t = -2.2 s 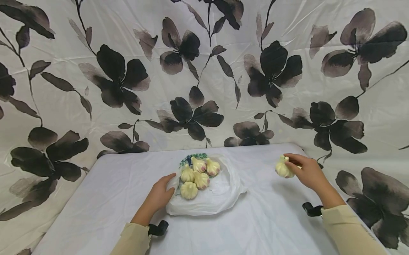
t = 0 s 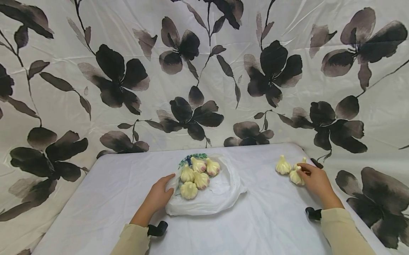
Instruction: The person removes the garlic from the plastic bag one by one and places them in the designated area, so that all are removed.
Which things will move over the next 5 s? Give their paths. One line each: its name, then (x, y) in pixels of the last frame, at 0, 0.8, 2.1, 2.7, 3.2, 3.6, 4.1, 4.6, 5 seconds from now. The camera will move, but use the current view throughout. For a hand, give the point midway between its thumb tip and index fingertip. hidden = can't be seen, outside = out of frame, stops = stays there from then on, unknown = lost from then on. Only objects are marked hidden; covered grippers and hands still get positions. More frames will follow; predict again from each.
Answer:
right hand: (290, 167) (287, 165) (253, 156) (236, 156) (224, 158) (217, 158) (208, 159) (201, 161) (194, 165)

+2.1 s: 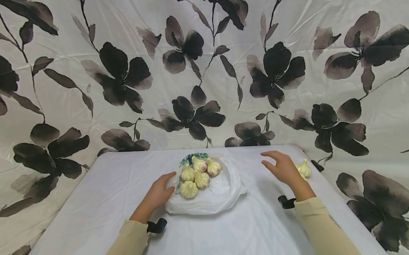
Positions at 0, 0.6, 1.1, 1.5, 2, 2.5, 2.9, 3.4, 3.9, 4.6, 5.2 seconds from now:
right hand: (255, 157) (238, 156) (226, 158) (219, 158) (209, 159) (202, 161) (196, 164) (190, 170) (189, 174) (192, 172) (196, 164)

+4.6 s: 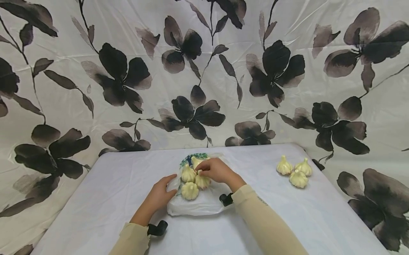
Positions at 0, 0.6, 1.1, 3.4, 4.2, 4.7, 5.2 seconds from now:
white garlic bulb: (203, 181) (205, 174) (212, 168) (262, 166) (275, 170) (280, 175) (282, 178)
right hand: (192, 171) (196, 164) (204, 159) (254, 155) (266, 160) (271, 164) (273, 167)

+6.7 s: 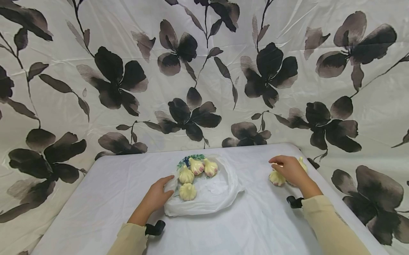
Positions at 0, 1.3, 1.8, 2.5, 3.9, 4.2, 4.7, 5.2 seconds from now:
right hand: (264, 163) (233, 154) (221, 152) (209, 151) (197, 163) (198, 164) (199, 162) (201, 157)

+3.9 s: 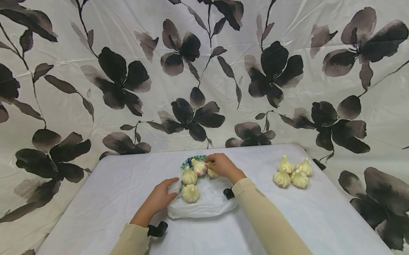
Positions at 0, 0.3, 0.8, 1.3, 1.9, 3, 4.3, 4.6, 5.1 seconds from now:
purple-tinged garlic bulb: (213, 171) (213, 171) (213, 170) (213, 165) (220, 161) (245, 157) (264, 162) (267, 164) (270, 166)
right hand: (200, 163) (201, 164) (203, 162) (205, 157) (212, 152) (236, 147) (256, 153) (259, 154) (264, 157)

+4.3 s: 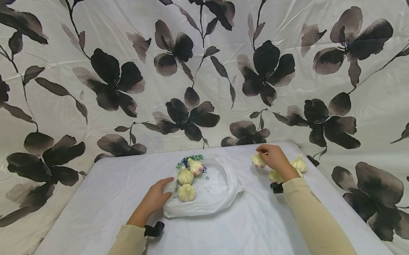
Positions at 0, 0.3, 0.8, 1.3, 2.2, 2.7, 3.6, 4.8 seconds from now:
purple-tinged garlic bulb: (259, 160) (261, 162) (265, 164) stops
right hand: (251, 151) (254, 153) (259, 155) (261, 154) (259, 152) (251, 151) (224, 156) (186, 179)

